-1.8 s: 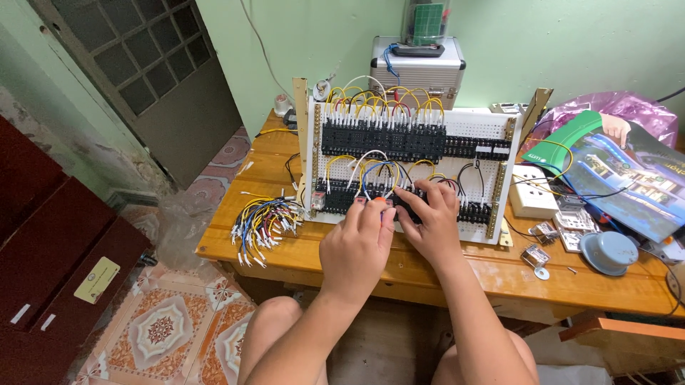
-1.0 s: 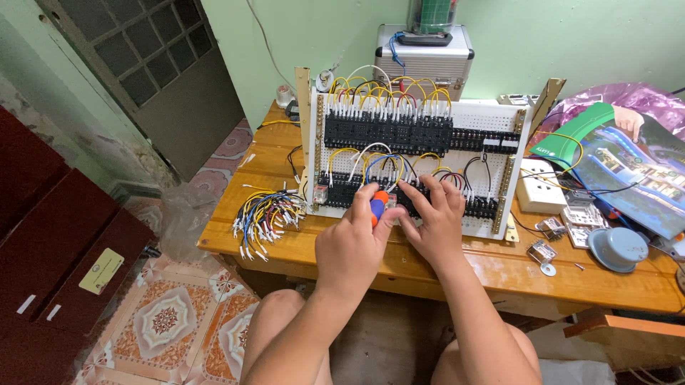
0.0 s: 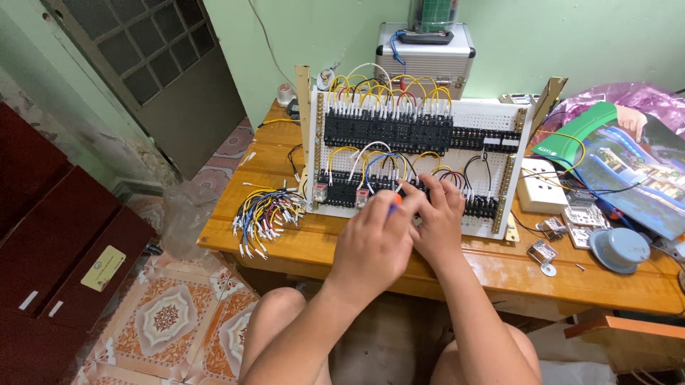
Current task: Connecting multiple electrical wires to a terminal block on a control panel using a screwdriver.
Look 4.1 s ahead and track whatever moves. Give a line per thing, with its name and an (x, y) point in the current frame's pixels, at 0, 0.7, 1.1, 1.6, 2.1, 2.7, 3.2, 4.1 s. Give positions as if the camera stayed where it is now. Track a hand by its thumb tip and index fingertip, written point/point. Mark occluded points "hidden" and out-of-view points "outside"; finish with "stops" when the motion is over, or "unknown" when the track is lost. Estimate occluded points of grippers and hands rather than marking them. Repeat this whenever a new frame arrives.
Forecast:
left hand: (403, 224)/(424, 199) (399, 196)/(384, 172) (408, 211)/(386, 165) (398, 218)/(396, 187) (387, 199)/(384, 186) (402, 233)/(407, 208) (410, 215)/(401, 189) (406, 207)/(388, 195)

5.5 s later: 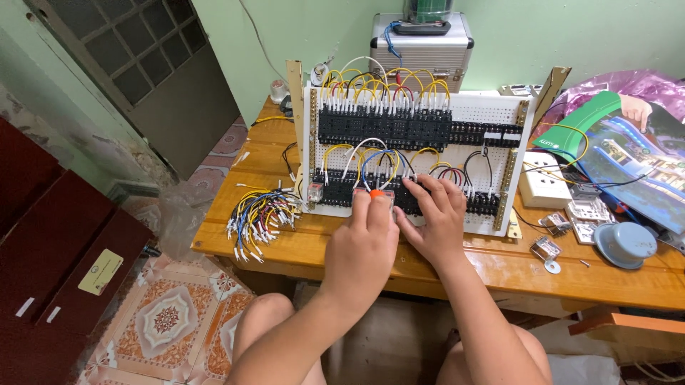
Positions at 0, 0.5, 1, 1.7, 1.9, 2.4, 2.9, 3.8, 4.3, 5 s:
orange and blue screwdriver: (377, 196) (376, 196) (375, 196) (374, 196) (368, 196) (362, 199) (361, 204) (374, 190) (350, 188) (357, 198)
left hand: (387, 220)/(385, 206) (381, 214)/(376, 198) (377, 211)/(370, 182) (374, 216)/(374, 179) (370, 205)/(363, 185) (369, 203)/(358, 175) (372, 195)/(364, 193) (388, 202)/(402, 175) (371, 196)/(370, 181) (365, 208)/(378, 204)

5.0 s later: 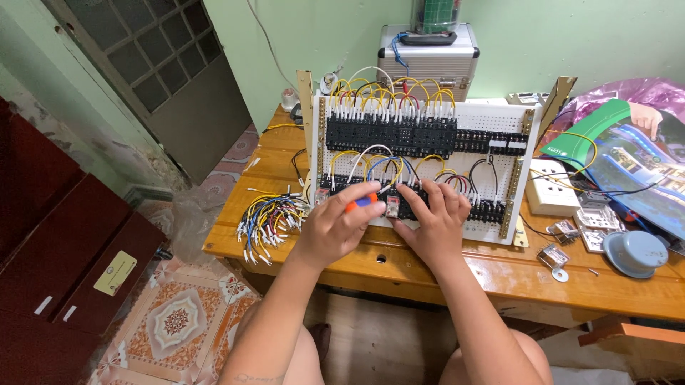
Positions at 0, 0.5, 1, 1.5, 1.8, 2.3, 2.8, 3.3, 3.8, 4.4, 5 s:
orange and blue screwdriver: (362, 202) (355, 200) (351, 201) (384, 220) (376, 200) (370, 204) (377, 215) (368, 207) (363, 200) (375, 211) (364, 207)
left hand: (369, 212)/(382, 208) (368, 210)/(374, 203) (365, 210)/(367, 199) (390, 228)/(409, 221) (375, 214)/(376, 190) (373, 222)/(362, 181) (383, 205)/(376, 206) (378, 205)/(370, 199) (373, 205)/(361, 178) (387, 208)/(387, 186) (377, 207)/(371, 197)

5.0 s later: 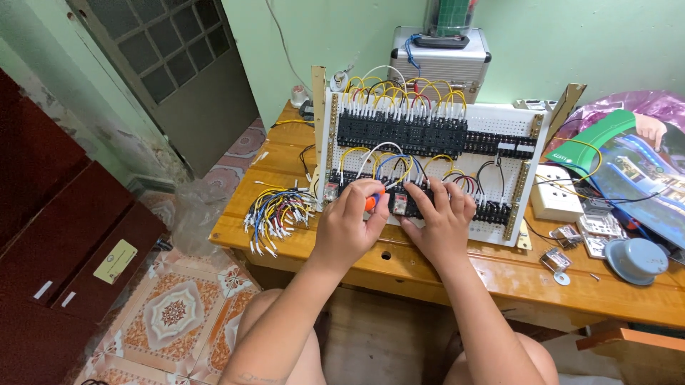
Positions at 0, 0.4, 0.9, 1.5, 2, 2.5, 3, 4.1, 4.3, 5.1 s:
orange and blue screwdriver: (374, 200) (376, 197) (361, 191) (366, 198) (374, 195) (376, 206) (367, 200) (371, 196) (364, 199) (368, 186)
left hand: (386, 200)/(380, 190) (390, 207)/(380, 200) (376, 195)/(367, 192) (377, 202)/(370, 201) (382, 214)/(394, 201) (380, 211)/(375, 189) (378, 211)/(364, 166) (371, 204)/(372, 171) (373, 199)/(364, 176) (362, 202)/(369, 159)

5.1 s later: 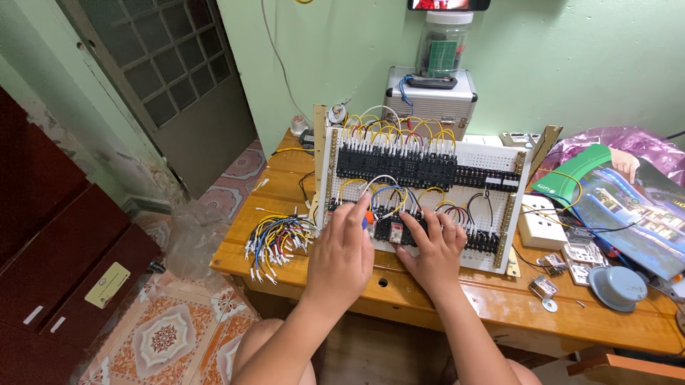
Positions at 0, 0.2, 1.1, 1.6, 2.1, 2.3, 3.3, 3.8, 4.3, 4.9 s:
orange and blue screwdriver: (367, 219) (363, 227) (366, 236) (366, 227) (365, 224) (372, 228) (356, 233) (359, 232) (372, 228) (369, 226)
left hand: (362, 235)/(368, 195) (376, 230)/(362, 214) (384, 235)/(372, 225) (376, 229)/(371, 214) (376, 230)/(367, 209) (385, 233)/(377, 220) (367, 229)/(358, 230) (370, 231)/(362, 229) (372, 241)/(377, 229) (369, 238)/(369, 213)

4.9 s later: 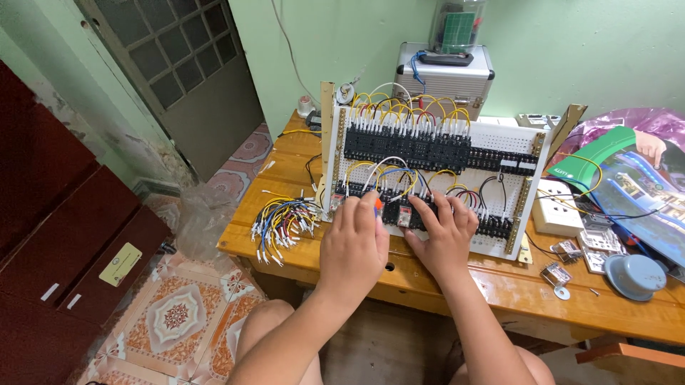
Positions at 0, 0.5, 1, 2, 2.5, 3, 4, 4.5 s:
orange and blue screwdriver: (377, 209) (371, 205) (373, 199) (346, 353) hidden hidden hidden hidden
left hand: (377, 221)/(377, 196) (370, 218)/(366, 178) (373, 208)/(365, 188) (278, 365)/(288, 354) unknown
right hand: (408, 232)/(412, 201) (408, 234)/(412, 202) (407, 234)/(412, 201) (406, 226)/(410, 199) (370, 167)/(366, 154) (379, 162)/(381, 162) (313, 213)/(313, 216) (299, 208)/(293, 208)

